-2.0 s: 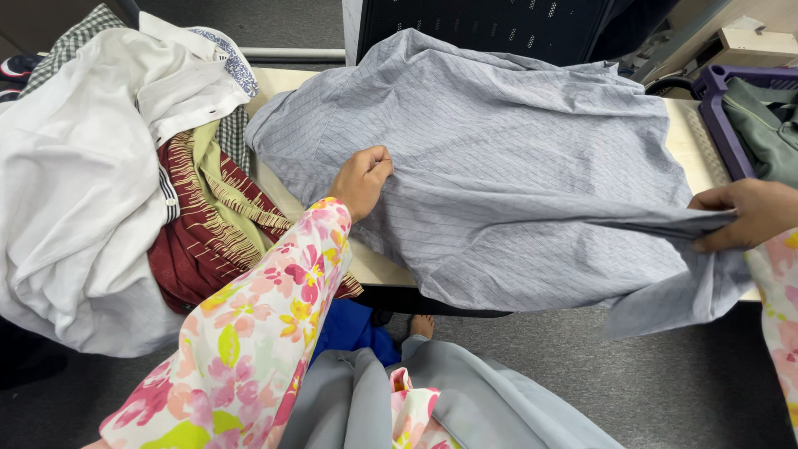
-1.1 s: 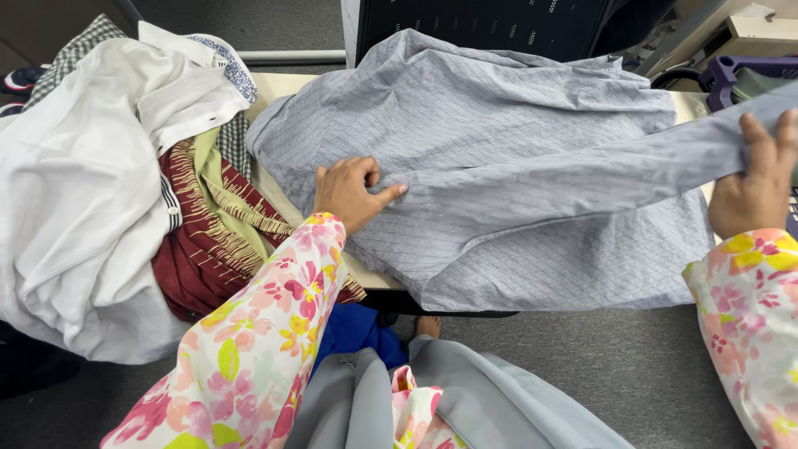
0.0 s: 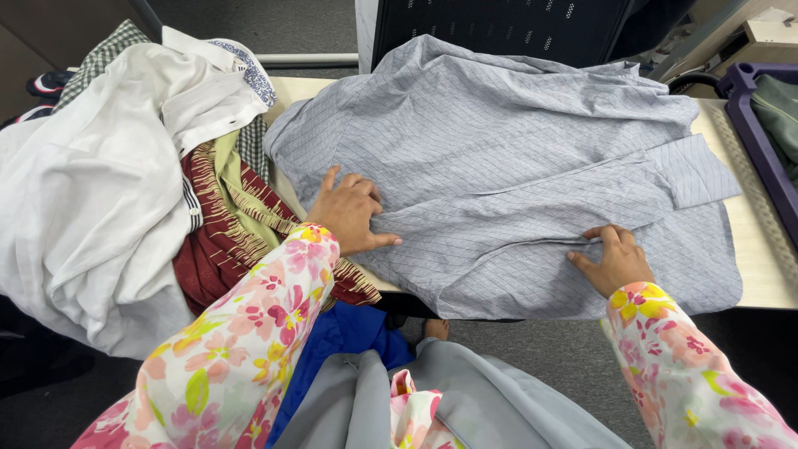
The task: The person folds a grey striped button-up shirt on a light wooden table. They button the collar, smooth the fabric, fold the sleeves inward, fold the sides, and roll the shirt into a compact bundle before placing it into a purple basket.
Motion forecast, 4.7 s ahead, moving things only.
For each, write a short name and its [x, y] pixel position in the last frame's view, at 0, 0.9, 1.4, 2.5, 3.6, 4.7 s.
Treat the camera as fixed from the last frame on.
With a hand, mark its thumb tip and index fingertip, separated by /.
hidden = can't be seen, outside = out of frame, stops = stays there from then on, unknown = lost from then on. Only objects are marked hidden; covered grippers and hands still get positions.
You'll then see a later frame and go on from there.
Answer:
grey striped button-up shirt: [499, 182] [491, 194] [493, 197] [478, 191] [467, 192] [485, 192]
left hand: [401, 244]/[374, 215] [367, 264]/[337, 257] [367, 257]/[344, 246] [407, 172]/[368, 132] [404, 177]/[365, 135] [456, 38]/[454, 66]
right hand: [570, 257]/[590, 237] [597, 255]/[596, 246] [598, 261]/[599, 243] [537, 213]/[541, 220] [570, 104]/[575, 91] [483, 193]/[473, 177]

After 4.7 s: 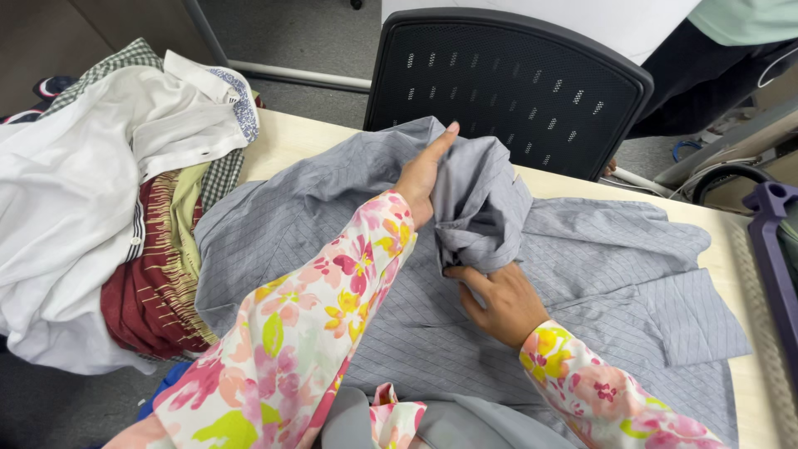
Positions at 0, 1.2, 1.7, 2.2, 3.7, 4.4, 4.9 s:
grey striped button-up shirt: [468, 287] [477, 283] [481, 284] [476, 282] [485, 294] stops
left hand: [450, 127]/[453, 146] [370, 147]/[381, 142] [348, 142]/[375, 137] [364, 141]/[376, 136] [365, 158]/[366, 164] [372, 168]/[368, 175] [378, 164]/[377, 170]
right hand: [464, 290]/[454, 272] [673, 151]/[636, 147] [734, 199]/[720, 185] [792, 274]/[787, 277] [698, 238]/[729, 231] [695, 203]/[683, 218] [693, 223]/[703, 218]

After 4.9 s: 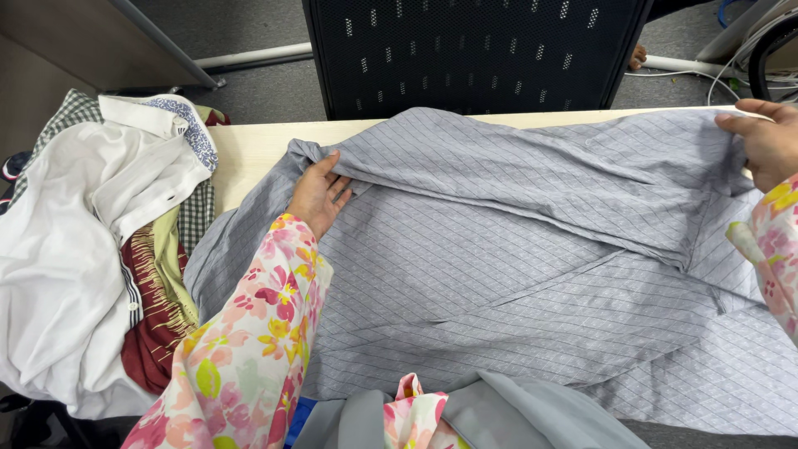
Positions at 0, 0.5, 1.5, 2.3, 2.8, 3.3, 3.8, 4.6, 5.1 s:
grey striped button-up shirt: [493, 264] [494, 264] [490, 264] [490, 249] [466, 260] [462, 260] [456, 255] [464, 270] [469, 266]
left hand: [334, 155]/[339, 158] [326, 145]/[333, 154] [321, 162]/[316, 158] [416, 221]/[376, 191] [398, 216]/[360, 183] [398, 225]/[361, 179] [368, 188]/[337, 144] [414, 294]/[387, 248] [420, 295]/[390, 246]
right hand: [723, 117]/[737, 104] [739, 106]/[751, 91] [651, 121]/[657, 119] [461, 270]/[468, 229] [477, 266]/[502, 221] [475, 261]/[502, 217] [477, 258]/[502, 213] [481, 255]/[503, 213] [468, 271]/[487, 228]

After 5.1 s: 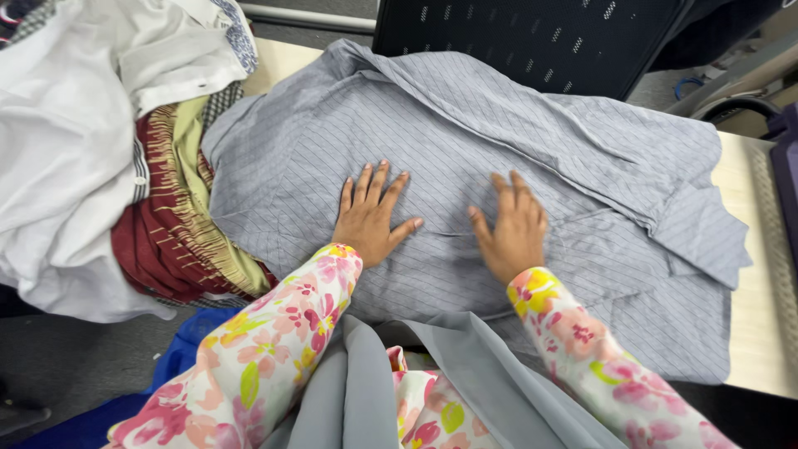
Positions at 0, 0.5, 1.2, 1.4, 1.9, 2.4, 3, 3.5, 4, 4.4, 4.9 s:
grey striped button-up shirt: [471, 206] [465, 216] [472, 244] [473, 245] [475, 241] [481, 236] [483, 195] [482, 180] [476, 189] [478, 196] [471, 207]
left hand: [420, 223]/[403, 173] [422, 239]/[418, 200] [360, 338]/[379, 301] [342, 322]/[378, 296] [372, 317]/[376, 289] [396, 305]/[401, 291] [403, 239]/[388, 227] [422, 199]/[394, 173] [327, 193]/[318, 190] [320, 191]/[301, 184] [383, 198]/[357, 124]
right hand: [470, 209]/[496, 176] [460, 305]/[484, 264] [470, 384]/[511, 312] [482, 379]/[511, 314] [438, 372]/[493, 310] [462, 335]/[457, 303] [682, 315]/[675, 292] [732, 246]/[777, 228] [536, 251]/[561, 220] [540, 255]/[566, 224] [494, 225]/[531, 177]

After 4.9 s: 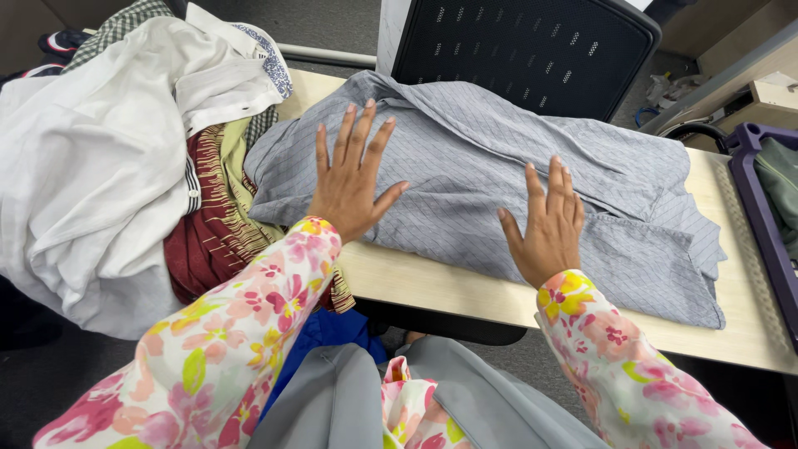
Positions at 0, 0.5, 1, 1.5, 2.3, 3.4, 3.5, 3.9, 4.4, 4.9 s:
grey striped button-up shirt: [480, 197] [486, 201] [486, 198] [487, 209] [486, 200] [470, 220] [468, 222] [473, 210] [474, 216] [477, 216]
left hand: [407, 185]/[389, 120] [425, 262]/[424, 221] [365, 248]/[390, 222] [374, 262]/[399, 238] [426, 171]/[412, 171] [418, 105]/[398, 77] [413, 108]/[400, 93] [423, 79]/[419, 68] [414, 133]/[417, 120] [429, 145]/[427, 131]
right hand: [501, 212]/[531, 169] [454, 243]/[470, 190] [594, 298]/[574, 251] [625, 313]/[603, 274] [610, 223]/[596, 218] [578, 168]/[585, 139] [577, 171]/[583, 152] [592, 169]/[601, 162] [595, 210]/[602, 201] [613, 213]/[617, 205]

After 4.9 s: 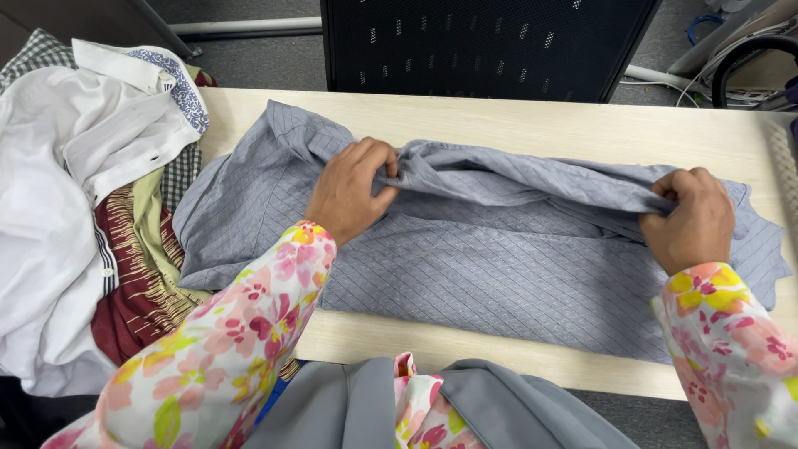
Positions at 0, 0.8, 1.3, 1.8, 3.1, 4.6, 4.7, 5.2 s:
grey striped button-up shirt: [476, 243] [476, 253] [474, 252] [478, 254] [485, 248] [493, 241] stops
left hand: [394, 188]/[387, 176] [274, 109]/[271, 125] [242, 157]/[250, 159] [285, 142]/[255, 156] [257, 134]/[232, 135] [481, 226]/[484, 194] [473, 233]/[476, 195] [442, 235]/[471, 195]
right hand: [653, 212]/[657, 202] [646, 247]/[640, 235] [689, 263]/[681, 257] [760, 208]/[754, 207] [749, 177]/[770, 184] [503, 202]/[524, 161] [527, 200]/[554, 160] [618, 184]/[653, 164]

